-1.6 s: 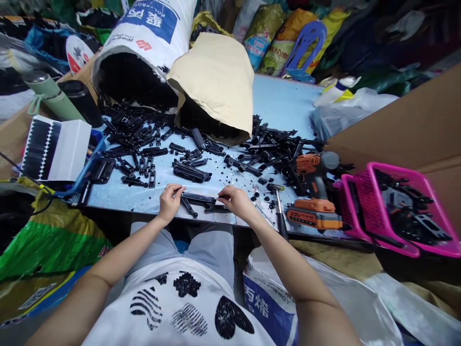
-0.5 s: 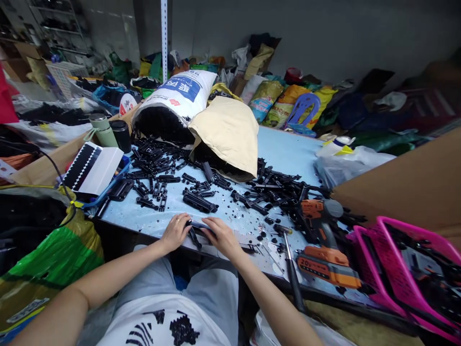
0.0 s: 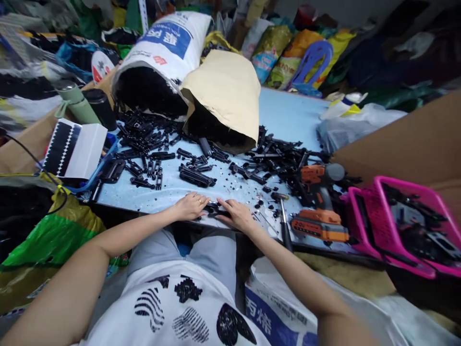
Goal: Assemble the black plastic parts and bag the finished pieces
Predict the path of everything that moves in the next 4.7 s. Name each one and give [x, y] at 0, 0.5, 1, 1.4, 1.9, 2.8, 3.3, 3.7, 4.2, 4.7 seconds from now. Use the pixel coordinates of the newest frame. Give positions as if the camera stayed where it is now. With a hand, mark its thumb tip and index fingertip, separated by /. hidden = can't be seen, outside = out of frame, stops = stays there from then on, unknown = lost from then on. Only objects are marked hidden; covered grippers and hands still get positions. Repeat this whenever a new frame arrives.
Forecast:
black plastic channel body: [210, 207] [212, 205] [208, 220] [224, 262] [210, 188] [198, 167] stops
black plastic forked strip: [223, 213] [227, 212] [233, 225] [266, 274] [216, 175] hidden hidden hidden hidden hidden
black plastic channel body: [205, 147] [205, 147] [205, 147] [205, 147] [205, 144] [207, 207] [209, 188] [205, 183] [189, 177] [202, 189]
short black plastic link: hidden hidden hidden hidden hidden hidden [162, 148] [189, 179] [168, 177] [186, 186]
left hand: [206, 214]/[211, 201] [216, 214]/[215, 200] [209, 213]/[200, 215] [202, 258]/[231, 245] [196, 198]/[199, 195] [166, 159]/[161, 152] [165, 150]/[159, 148] [192, 176]/[190, 177] [168, 178]/[166, 177] [192, 186]/[195, 177]
right hand: [219, 217]/[218, 200] [219, 215]/[217, 198] [229, 232]/[236, 227] [206, 234]/[201, 222] [208, 147]/[209, 144] [213, 210]/[205, 199] [208, 190]/[208, 178] [198, 172]/[203, 170] [183, 167]/[185, 165] [199, 184]/[196, 171]

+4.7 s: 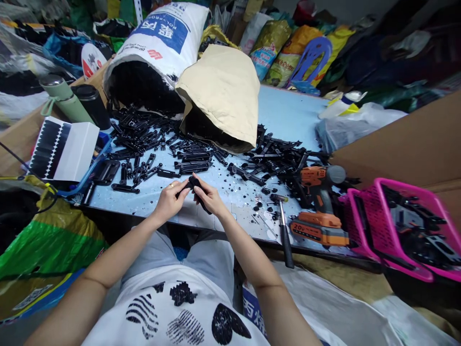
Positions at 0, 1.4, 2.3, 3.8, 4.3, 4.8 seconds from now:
black plastic channel body: [200, 193] [197, 204] [193, 211] [193, 205] [195, 206] [199, 210]
short black plastic link: [182, 189] [176, 202] [173, 206] [182, 213] [182, 214] hidden
black plastic forked strip: hidden [223, 203] [223, 219] [221, 218] [221, 218] [213, 217]
left hand: [189, 189]/[191, 180] [202, 211]/[205, 204] [208, 222]/[205, 209] [177, 195]/[175, 193] [178, 198]/[179, 196] [195, 217]/[201, 206]
right hand: [196, 188]/[193, 173] [222, 201]/[222, 197] [218, 220]/[217, 215] [263, 189]/[262, 184] [214, 206]/[210, 205] [210, 220]/[211, 206]

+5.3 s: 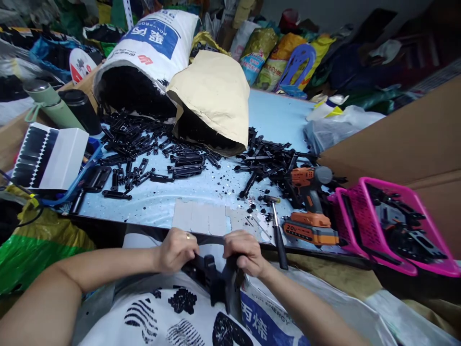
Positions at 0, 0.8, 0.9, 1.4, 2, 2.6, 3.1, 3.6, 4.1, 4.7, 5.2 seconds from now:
black plastic channel body: [205, 269] [188, 182] [182, 182] stops
black plastic channel body: hidden hidden hidden [207, 164] [200, 207] [199, 211] [205, 204] [199, 205] [207, 210] [207, 210] [239, 261]
short black plastic link: [161, 178] [161, 178] [160, 176] [153, 168] [177, 207] [185, 201] [191, 204] [190, 202] [195, 208] [196, 206] [189, 243]
left hand: [193, 255]/[198, 264] [183, 176]/[184, 165] [166, 168]/[166, 159] [151, 173]/[149, 167] [174, 210]/[175, 201] [185, 200]/[190, 192] [193, 207]/[197, 196] [192, 203]/[194, 192] [200, 213]/[197, 199] [193, 215]/[195, 204] [178, 240]/[179, 240]
right hand: [238, 267]/[227, 268] [201, 139]/[205, 135] [199, 137]/[205, 131] [213, 175]/[213, 163] [198, 212]/[196, 198] [200, 200]/[195, 190] [200, 210]/[198, 192] [198, 209]/[199, 189] [200, 200]/[200, 187] [203, 202]/[205, 189] [242, 275]/[226, 253]

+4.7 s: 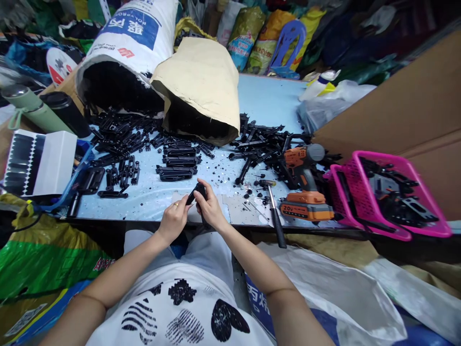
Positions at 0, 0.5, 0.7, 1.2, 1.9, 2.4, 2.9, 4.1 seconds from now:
black plastic channel body: [202, 199] [235, 244] [222, 235] [361, 187] [269, 177] [205, 194] [204, 193] [195, 196]
short black plastic link: [191, 197] [187, 232] [204, 235] hidden hidden hidden hidden hidden
short black plastic link: hidden hidden hidden hidden hidden [153, 156] [180, 201] [184, 195]
left hand: [189, 206]/[190, 195] [176, 231]/[177, 231] [197, 236]/[188, 241] [203, 219]/[202, 209] [141, 159]/[138, 156] [151, 158]/[151, 162] [178, 190]/[174, 201] [183, 197]/[188, 187]
right hand: [197, 192]/[198, 179] [240, 256]/[224, 238] [230, 249]/[223, 226] [341, 188]/[351, 182] [255, 177]/[260, 164] [201, 198]/[200, 188] [187, 200]/[199, 190] [190, 200]/[187, 184]

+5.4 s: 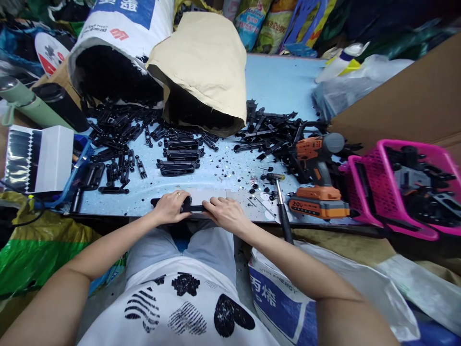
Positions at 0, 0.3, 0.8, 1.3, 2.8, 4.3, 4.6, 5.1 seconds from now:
black plastic channel body: [180, 204] [179, 203] [196, 199] [196, 199] [196, 199] [186, 201] stops
short black plastic link: [156, 202] [156, 202] [177, 212] hidden hidden [176, 212] [175, 207] [174, 207]
black plastic forked strip: [202, 209] [200, 207] [214, 211] [219, 208] stops
left hand: [192, 214]/[190, 197] [193, 215]/[189, 200] [243, 161]/[249, 156] [248, 173]/[250, 172] unknown
right hand: [204, 212]/[206, 206] [204, 210]/[208, 204] [218, 211]/[217, 204] [269, 192]/[268, 186] [271, 168]/[268, 166] [205, 199]/[207, 200] [205, 199]/[207, 199] [190, 192]/[189, 190]

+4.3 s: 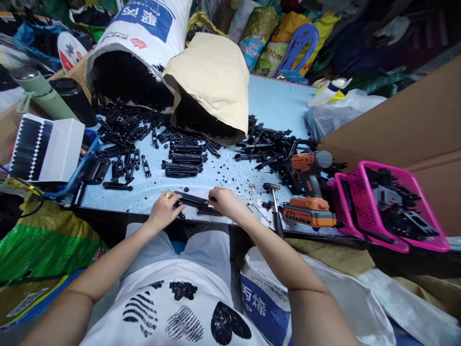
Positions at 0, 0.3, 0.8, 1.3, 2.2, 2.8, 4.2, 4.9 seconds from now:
black plastic channel body: [192, 200] [192, 199] [193, 200] [192, 201] [198, 224] [194, 203] [176, 180] [176, 180]
black plastic forked strip: [212, 211] [212, 211] [212, 211] [212, 211] [218, 229] hidden hidden hidden
black plastic channel body: hidden hidden hidden hidden hidden hidden [206, 203] [198, 197]
left hand: [181, 202]/[181, 196] [178, 191]/[177, 192] [184, 191]/[179, 191] [180, 189]/[175, 187] [201, 213]/[192, 216] [199, 218]/[201, 201] [178, 200]/[181, 196] [186, 191]/[188, 181]
right hand: [208, 201]/[210, 202] [208, 201]/[210, 201] [194, 193]/[193, 192] [228, 196]/[226, 191] [222, 228]/[227, 223] [198, 169]/[195, 161] [209, 205]/[215, 187] [195, 187]/[192, 175]

